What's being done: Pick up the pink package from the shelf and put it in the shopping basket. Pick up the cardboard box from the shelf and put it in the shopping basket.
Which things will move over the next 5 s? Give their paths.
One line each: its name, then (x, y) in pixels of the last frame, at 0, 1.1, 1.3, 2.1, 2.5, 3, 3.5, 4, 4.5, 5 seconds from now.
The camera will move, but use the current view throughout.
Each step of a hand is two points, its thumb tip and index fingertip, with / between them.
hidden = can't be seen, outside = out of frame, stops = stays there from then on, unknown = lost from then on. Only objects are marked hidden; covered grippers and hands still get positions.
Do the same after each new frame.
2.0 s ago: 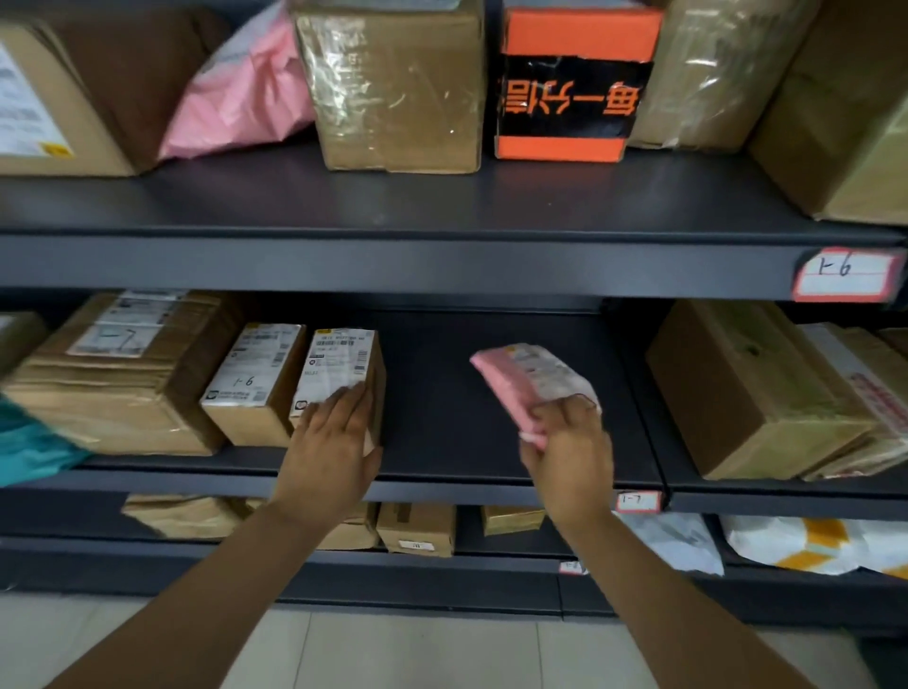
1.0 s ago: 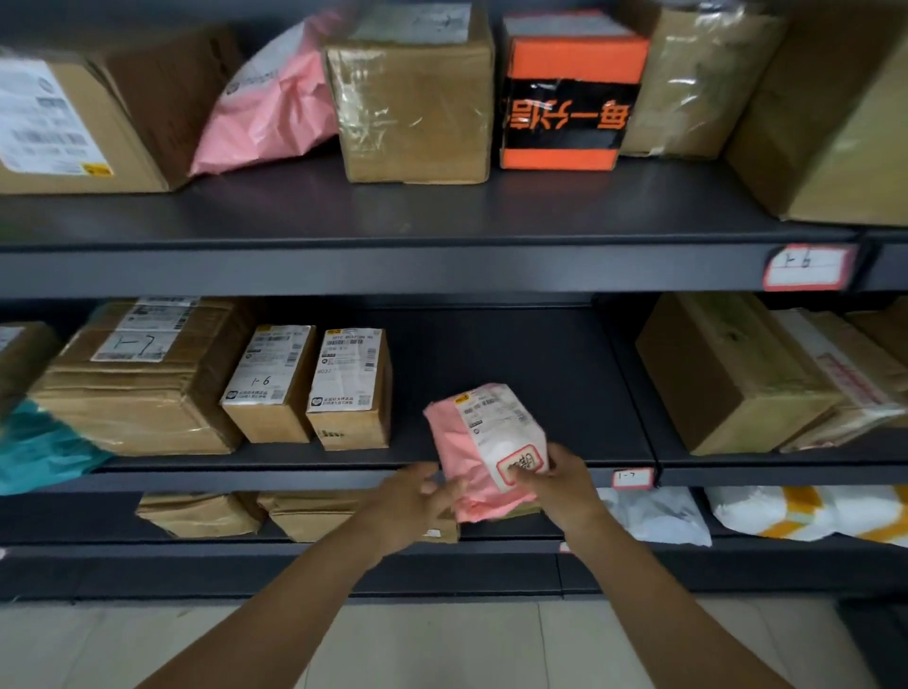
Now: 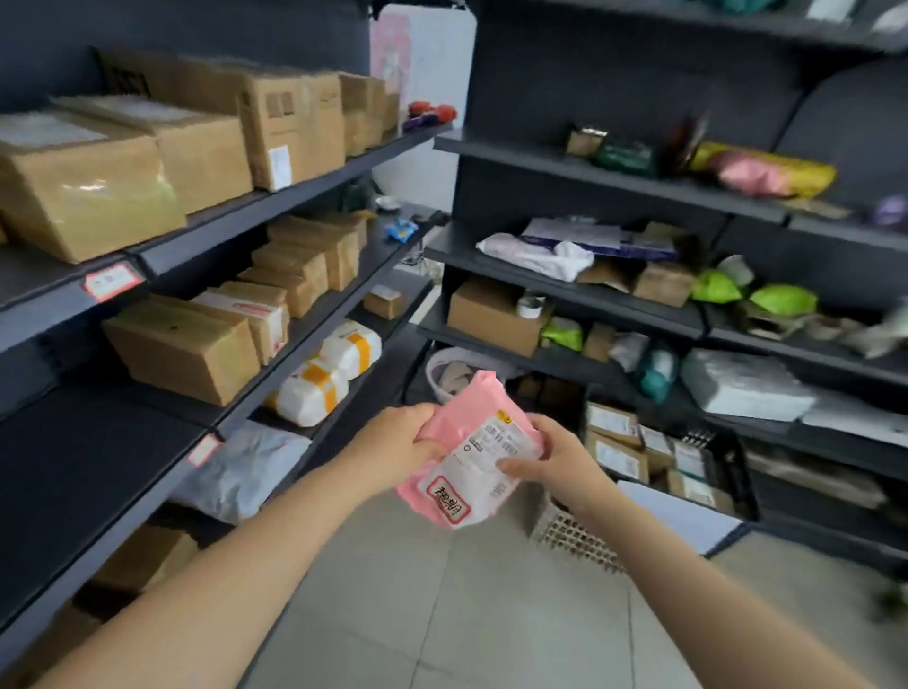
pink mailer package: (472, 450) (874, 472) (840, 417) (730, 441) (705, 433) (706, 444) (733, 394) hidden hidden hidden
left hand: (443, 441)/(441, 428) (797, 448)/(789, 430) (778, 400)/(771, 389) (673, 406)/(670, 403) (660, 418)/(658, 412) (636, 427)/(635, 419) (608, 380)/(608, 361) (488, 404)/(474, 372) (268, 477)/(225, 438) (199, 462)/(165, 430)
right hand: (498, 470)/(501, 426) (873, 483)/(875, 486) (847, 429)/(850, 431) (743, 449)/(745, 454) (717, 443)/(730, 432) (693, 467)/(688, 446) (663, 375)/(651, 360) (540, 319)/(520, 296) (375, 389)/(349, 355) (274, 375)/(263, 349)

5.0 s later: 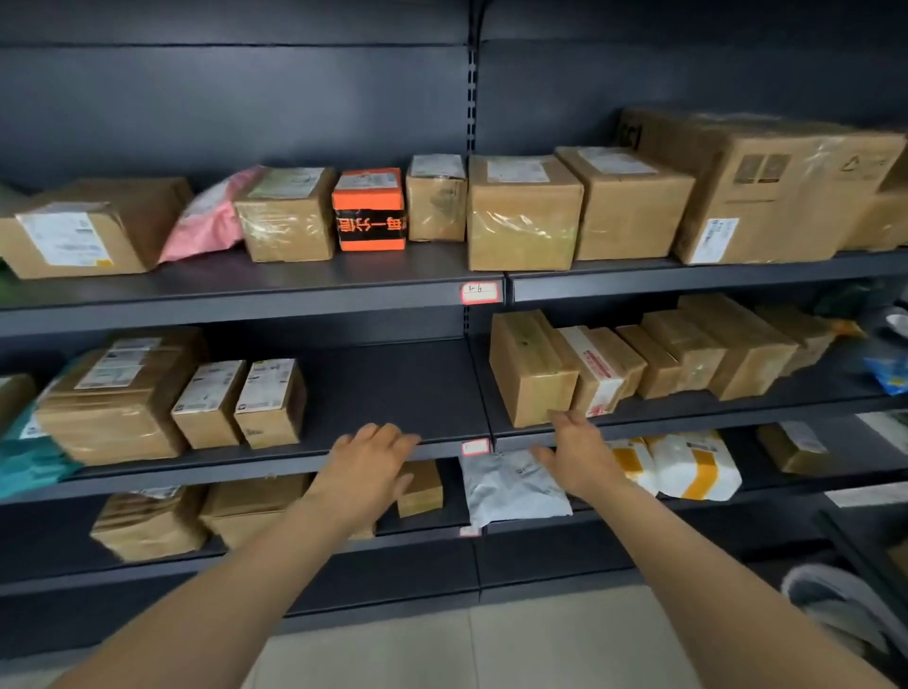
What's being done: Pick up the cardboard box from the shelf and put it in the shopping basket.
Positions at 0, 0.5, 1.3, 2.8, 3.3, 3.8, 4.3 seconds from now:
cardboard box marked 8: (532, 367) (528, 364) (459, 387) (338, 387) (347, 390) stops
cardboard box with red-and-white tape: (593, 368) (593, 368) (593, 368) (593, 368) (582, 371) (544, 372) (499, 388)
left hand: (417, 462)/(423, 420) (439, 444)/(442, 411) (421, 410)/(420, 379) (352, 448)/(354, 410) (469, 430)/(466, 400) (467, 435)/(465, 404) (456, 446)/(455, 414)
right hand: (532, 441)/(549, 409) (506, 377)/(558, 349) (443, 447)/(456, 382) (388, 397)/(404, 386) (584, 387)/(611, 355) (549, 412)/(569, 371) (509, 401)/(538, 358)

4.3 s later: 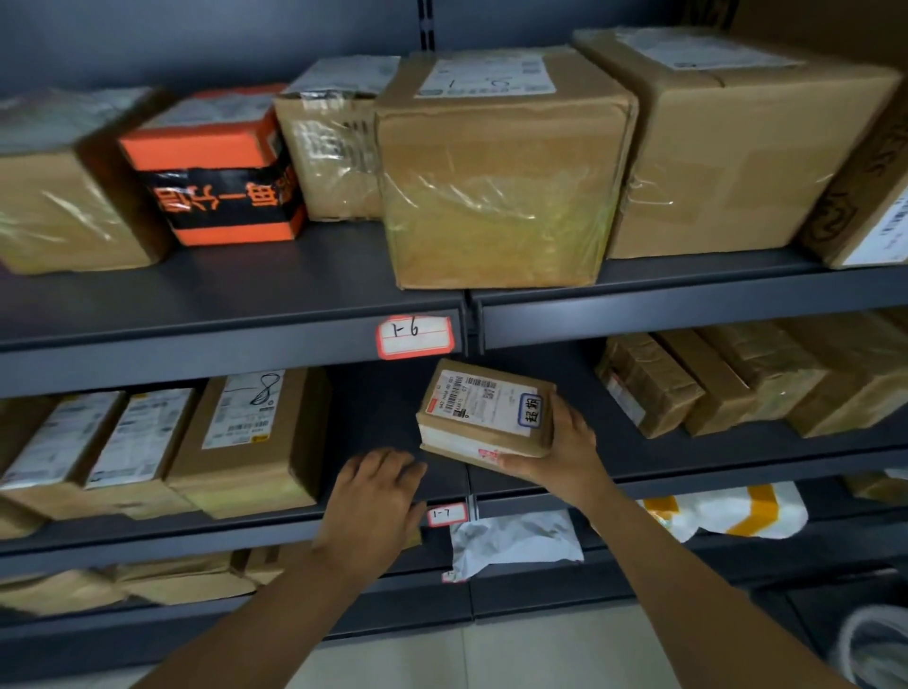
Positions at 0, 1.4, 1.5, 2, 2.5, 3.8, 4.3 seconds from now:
cardboard box with red-and-white tape: (485, 415) (602, 612) (642, 677) hidden hidden outside outside
left hand: (413, 528)/(413, 478) outside/(536, 555) outside/(601, 601) unknown
right hand: (492, 461)/(539, 385) outside outside unknown

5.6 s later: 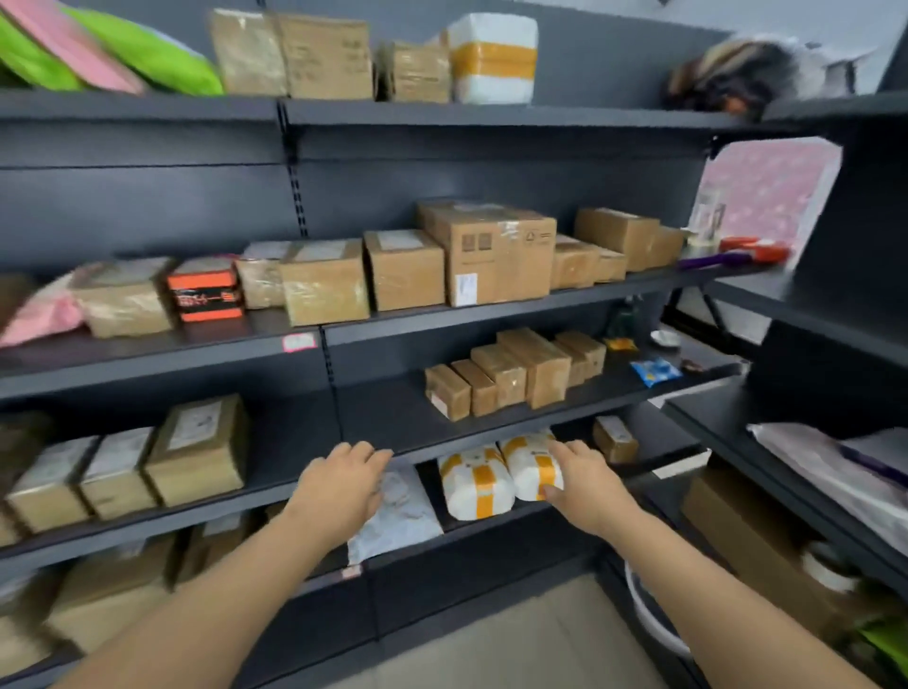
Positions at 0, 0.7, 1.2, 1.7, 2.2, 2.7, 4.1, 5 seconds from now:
small cardboard box with blue sticker: (447, 391) (447, 391) (447, 391) (431, 397) (395, 422) (366, 424) (375, 426) (385, 411)
left hand: (386, 482)/(393, 437) (307, 450)/(314, 417) (359, 437)/(361, 412) (363, 436)/(365, 415) (379, 433)/(370, 417) (384, 425)/(351, 425) (364, 407)/(345, 417) (396, 423)/(376, 412)
right hand: (538, 481)/(546, 433) (428, 445)/(447, 417) (449, 394)/(460, 383) (443, 420)/(440, 398) (420, 405)/(432, 387) (385, 437)/(377, 419) (384, 432)/(402, 407) (457, 395)/(473, 372)

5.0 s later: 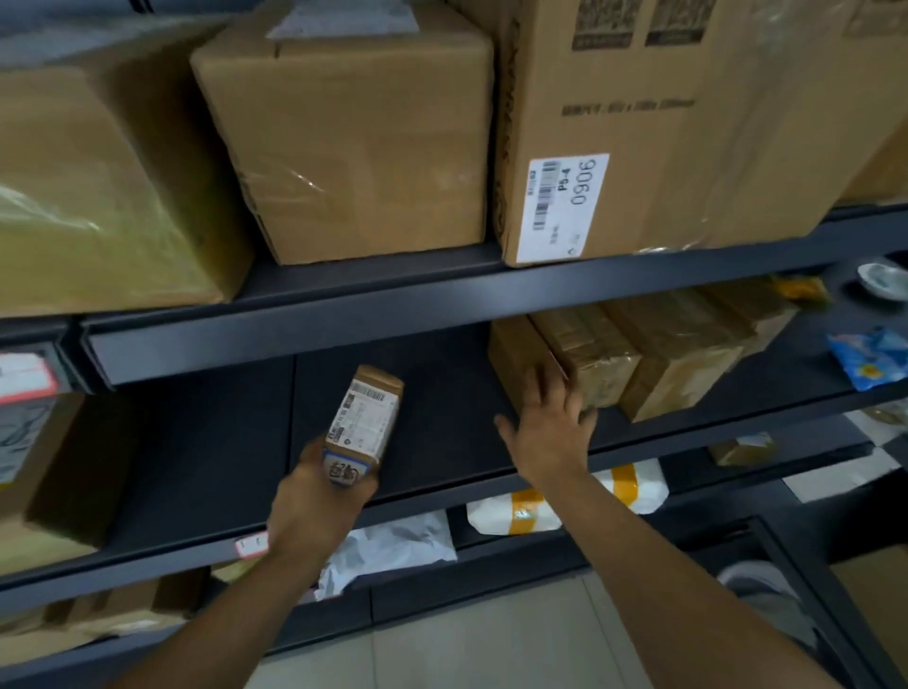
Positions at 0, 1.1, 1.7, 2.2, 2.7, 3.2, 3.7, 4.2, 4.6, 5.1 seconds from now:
small cardboard box with blue sticker: (363, 423) (331, 430) (327, 498) outside hidden hidden hidden hidden hidden hidden
small cardboard box with red sticker: (526, 365) (454, 409) (468, 556) outside hidden hidden hidden hidden hidden hidden
left hand: (372, 474)/(340, 438) (344, 477)/(311, 449) (337, 540)/(300, 490) outside unknown
right hand: (501, 411)/(536, 361) (461, 463)/(511, 385) (450, 678)/(522, 570) outside unknown

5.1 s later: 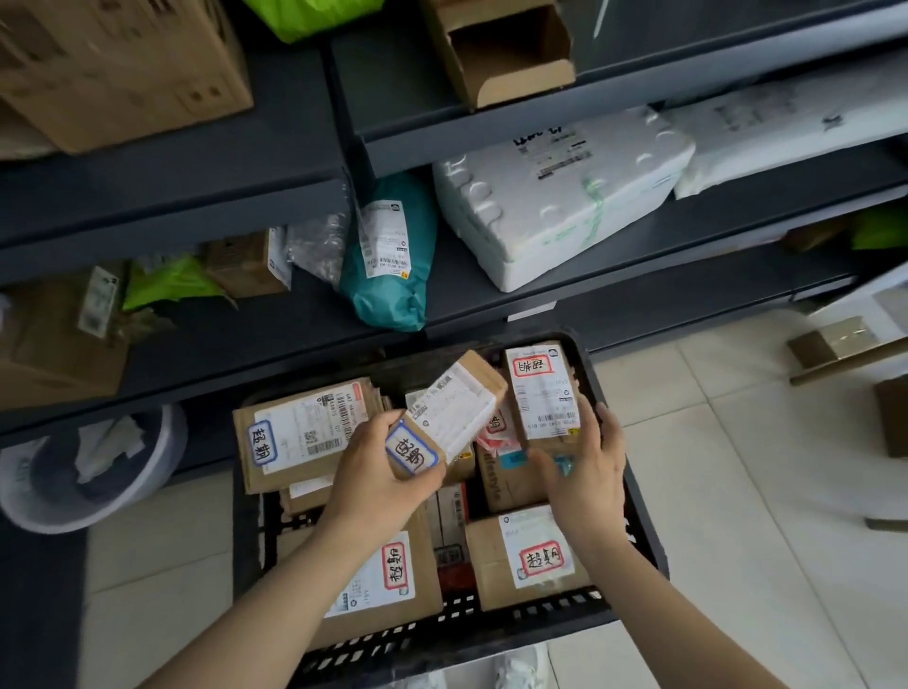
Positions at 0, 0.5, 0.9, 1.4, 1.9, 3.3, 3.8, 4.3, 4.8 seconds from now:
small cardboard box with blue sticker: (445, 413) (446, 477) (448, 416) (439, 405) (429, 402) hidden hidden hidden hidden
left hand: (445, 466)/(416, 414) (426, 486)/(404, 410) (339, 463)/(323, 409) (313, 475)/(320, 420) (314, 481)/(321, 425) unknown
right hand: (533, 448)/(581, 390) (483, 501)/(475, 427) (469, 403)/(475, 374) (456, 399)/(459, 357) (462, 412)/(451, 367) unknown

